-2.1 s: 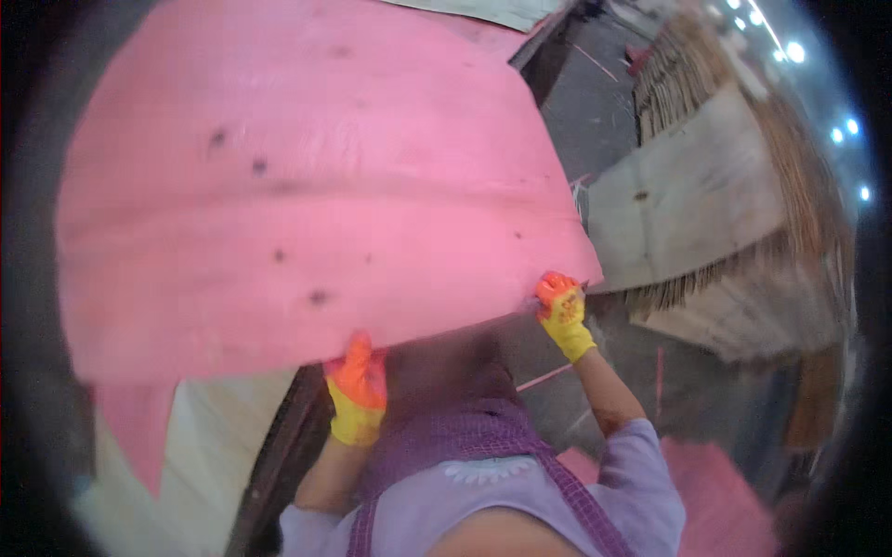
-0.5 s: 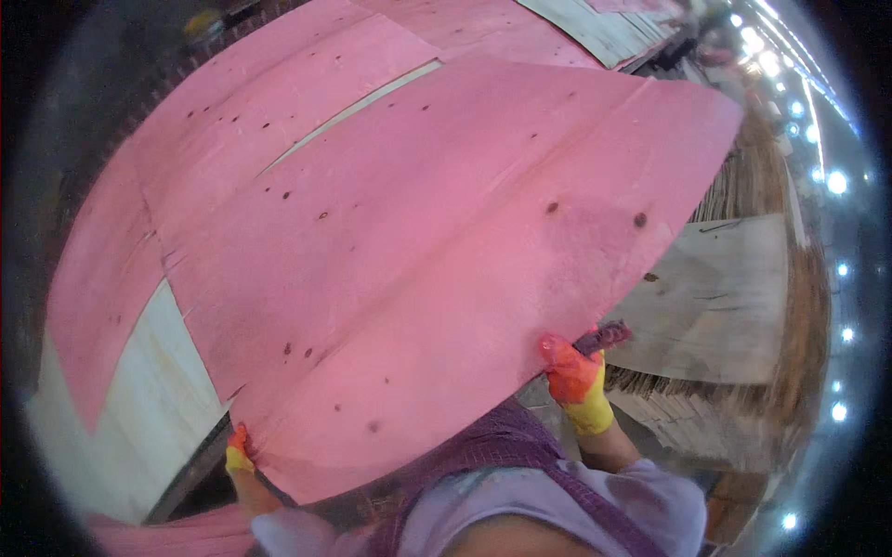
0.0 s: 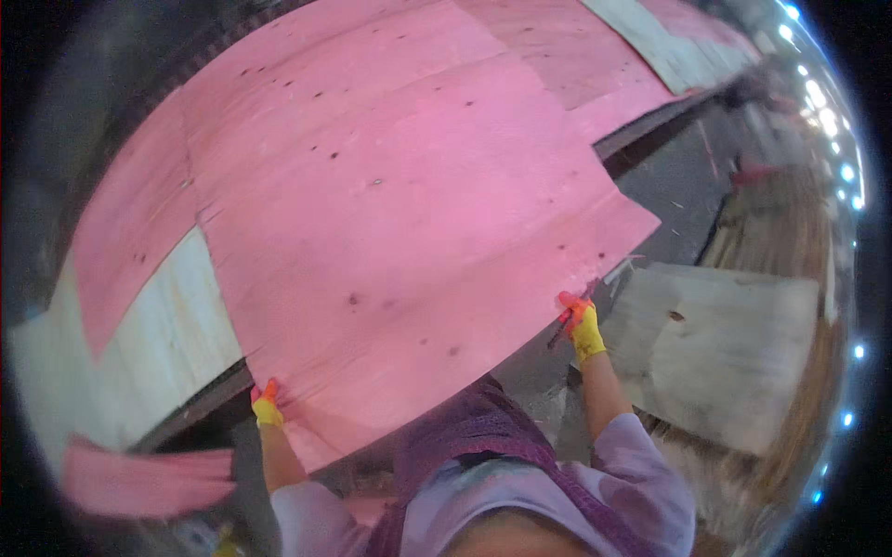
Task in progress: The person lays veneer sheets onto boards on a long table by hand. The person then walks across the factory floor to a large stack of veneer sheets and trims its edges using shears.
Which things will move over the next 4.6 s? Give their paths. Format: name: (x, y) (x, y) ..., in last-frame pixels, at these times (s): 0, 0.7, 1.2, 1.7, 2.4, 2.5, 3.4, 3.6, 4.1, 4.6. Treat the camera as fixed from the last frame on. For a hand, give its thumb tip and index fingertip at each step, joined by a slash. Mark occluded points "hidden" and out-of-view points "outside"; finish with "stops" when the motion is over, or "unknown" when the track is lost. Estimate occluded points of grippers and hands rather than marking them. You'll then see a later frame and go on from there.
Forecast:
large pink veneer sheet: (411, 251) (389, 255) (397, 250) (370, 225) (392, 166) (390, 167) (171, 279) stops
wide pink veneer offcut: hidden hidden hidden hidden hidden hidden (322, 196) (300, 269) (367, 352) (328, 432)
pink-stained utility knife: (573, 313) (582, 316) (579, 308) (568, 256) (476, 194) (471, 198) (332, 278) (423, 277) (511, 389) (609, 414)
left hand: (270, 379)/(266, 380) (288, 390)/(281, 388) (287, 392)/(277, 389) (332, 367)/(330, 325) (235, 201)/(233, 190) (236, 200)/(235, 189) (259, 233)/(259, 223) (298, 327)/(304, 313) (367, 434)/(374, 423) (379, 470)/(384, 444)
right hand: (566, 294)/(565, 300) (574, 300)/(573, 300) (572, 295)/(572, 300) (574, 221)/(571, 221) (460, 212)/(482, 183) (456, 213)/(480, 185) (327, 279)/(327, 280) (465, 242)/(434, 231) (497, 371)/(494, 363) (601, 383)/(609, 357)

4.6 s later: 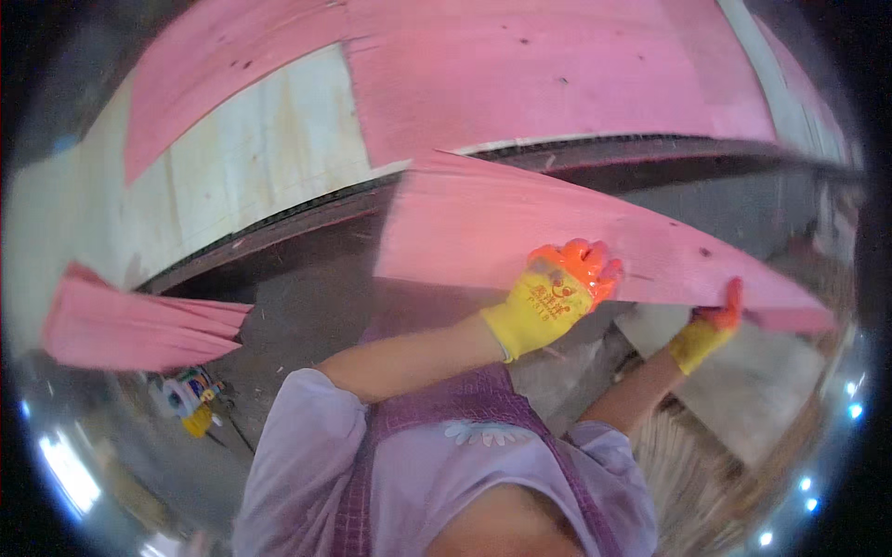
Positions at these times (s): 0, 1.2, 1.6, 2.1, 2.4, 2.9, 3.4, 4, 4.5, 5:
wide pink veneer offcut: (571, 237) (222, 190) (240, 173) (240, 186) (241, 185) (240, 184) (217, 194) (189, 205) stops
pink-stained utility knife: (725, 313) (161, 136) (322, 207) (318, 184) (334, 193) (356, 205) (337, 200) (282, 164) (168, 302) (118, 348)
left hand: (586, 296)/(608, 267) (174, 236)/(184, 223) (188, 243)/(195, 240) (184, 243)/(191, 239) (197, 254)/(199, 251) (219, 245)/(220, 248) (191, 241)/(194, 237) (198, 315)/(184, 304) (132, 360)/(120, 357) (75, 327)/(68, 320)
right hand: (732, 282)/(732, 272) (166, 144)/(157, 130) (310, 198)/(313, 212) (308, 177)/(311, 188) (327, 187)/(328, 191) (349, 185)/(348, 188) (331, 177)/(333, 184) (265, 156)/(270, 142) (156, 300)/(160, 289) (113, 351)/(115, 339)

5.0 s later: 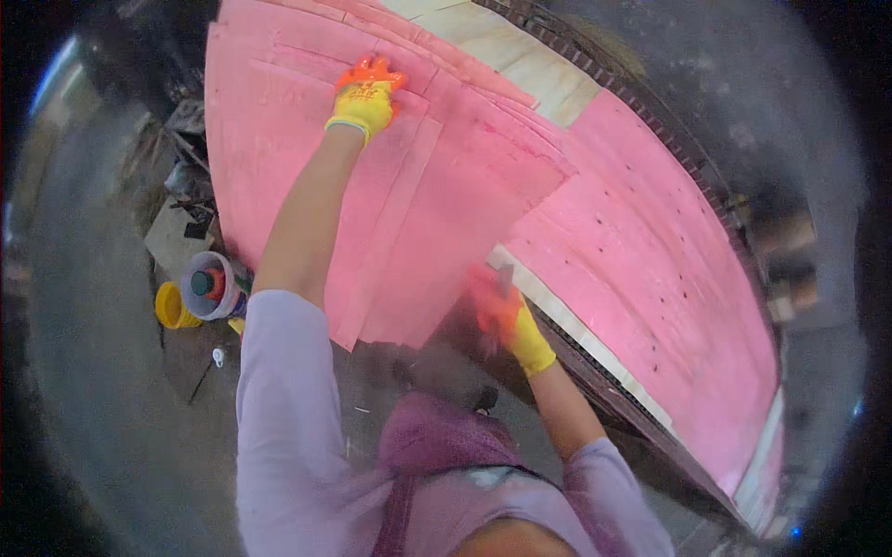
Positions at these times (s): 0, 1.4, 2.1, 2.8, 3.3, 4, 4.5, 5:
pink-stained utility knife: (496, 306) (581, 308) (708, 482) (630, 481) (637, 409) (618, 403) (627, 402) (627, 406)
narrow pink veneer strip: (394, 216) (442, 292) (698, 356) (602, 398) (562, 344) (576, 372) (577, 373) (574, 362)
left hand: (388, 99)/(400, 77) (344, 127)/(359, 91) (648, 394)/(655, 387) (574, 313)/(557, 305) (529, 295)/(506, 287) (500, 288)/(483, 285) (495, 288)/(472, 288) (517, 290)/(511, 286)
right hand: (480, 290)/(474, 271) (573, 296)/(574, 299) (723, 475)/(739, 456) (646, 473)/(643, 476) (646, 405)/(646, 407) (621, 396)/(617, 395) (626, 396)/(620, 396) (626, 405)/(621, 418)

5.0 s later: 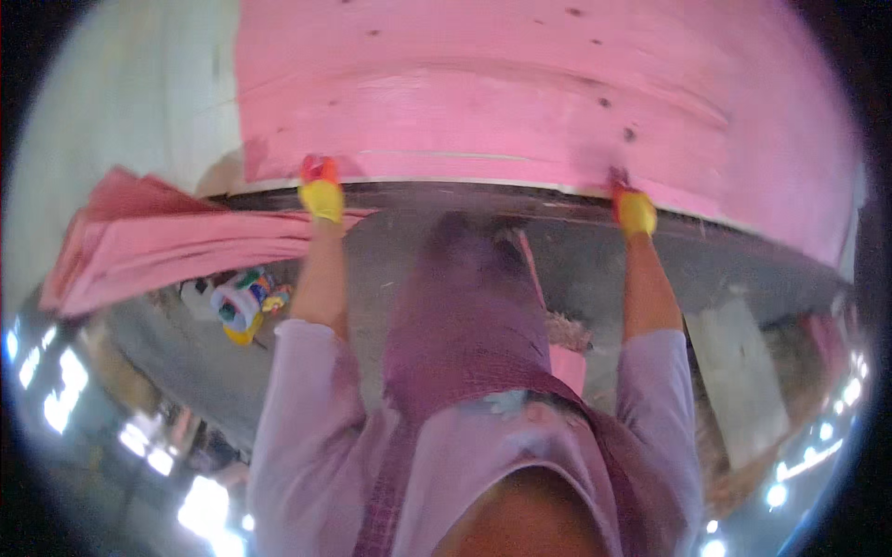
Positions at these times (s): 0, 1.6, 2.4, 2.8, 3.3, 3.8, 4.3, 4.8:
pink-stained utility knife: (619, 184) (454, 100) hidden hidden hidden hidden hidden hidden
narrow pink veneer strip: (481, 170) (603, 167) hidden hidden hidden hidden hidden hidden
left hand: (325, 165)/(324, 160) (463, 139)/(437, 110) (668, 190)/(658, 160) (762, 289)/(772, 282) (732, 462)/(738, 462) (721, 511)/(725, 516) (716, 512)/(717, 513) (714, 511)/(719, 509)
right hand: (614, 185)/(617, 203) (614, 287)/(633, 277) (665, 368)/(662, 368) (668, 435)/(665, 433) (666, 517)/(668, 515) (678, 537)/(679, 537) (710, 530)/(707, 537) (722, 517)/(720, 526)

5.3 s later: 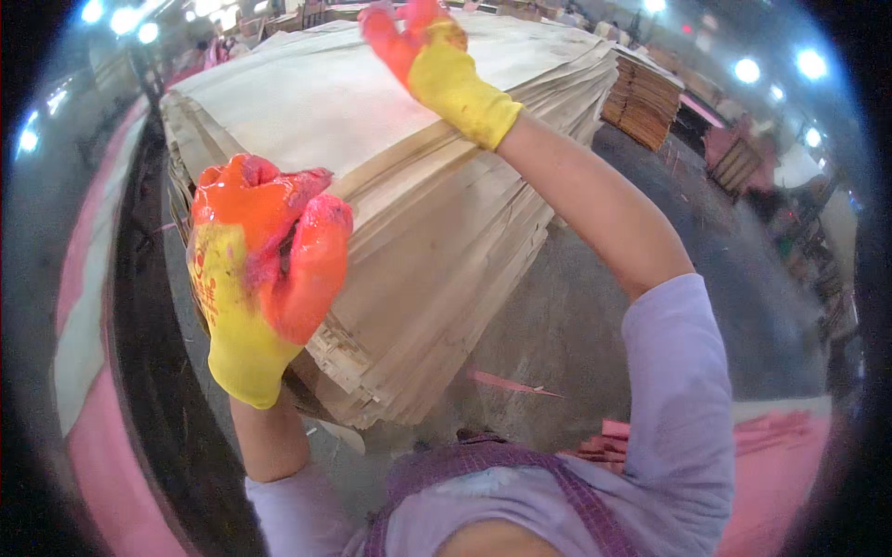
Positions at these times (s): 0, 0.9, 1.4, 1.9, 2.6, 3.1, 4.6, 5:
left hand: (309, 207)/(322, 188) (320, 218)/(313, 190) (324, 237)/(327, 208) (317, 207)/(313, 182) (334, 200)/(321, 187) unknown
right hand: (369, 23)/(385, 8) outside/(472, 0) (400, 77)/(427, 1) (523, 17)/outside (445, 50)/(472, 7) (543, 29)/(532, 17) (645, 165)/(630, 148) (654, 160)/(644, 149)

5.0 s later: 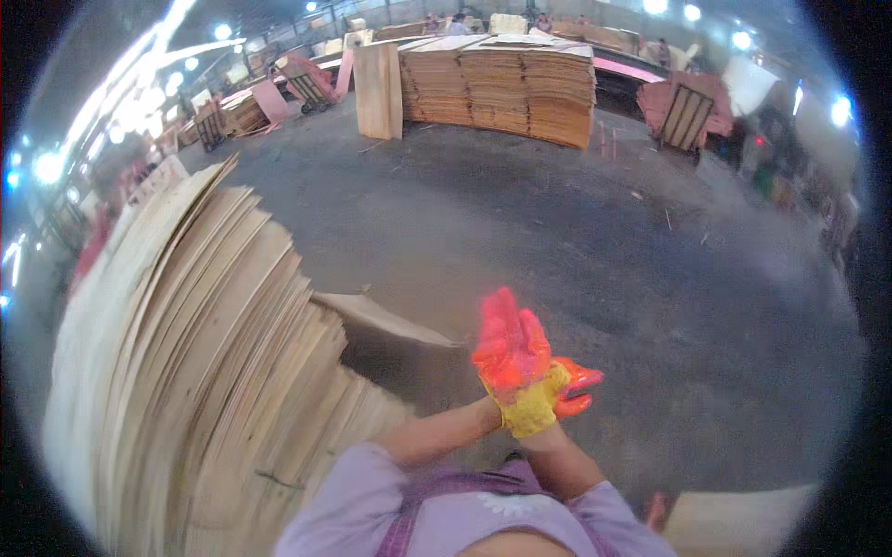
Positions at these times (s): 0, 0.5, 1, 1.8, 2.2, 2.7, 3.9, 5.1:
left hand: (582, 401)/(594, 374) (531, 322)/(536, 306) (496, 234)/(492, 235) (380, 150)/(382, 154) (361, 108)/(354, 108) (345, 111)/(344, 109) (256, 116)/(254, 116) (169, 167)/(167, 170)
right hand: (537, 317)/(510, 295) (469, 252)/(460, 228) (437, 151)/(422, 157) (333, 139)/(324, 137) (347, 101)/(338, 104) (320, 96)/(317, 97) (235, 106)/(232, 110) (157, 163)/(154, 164)

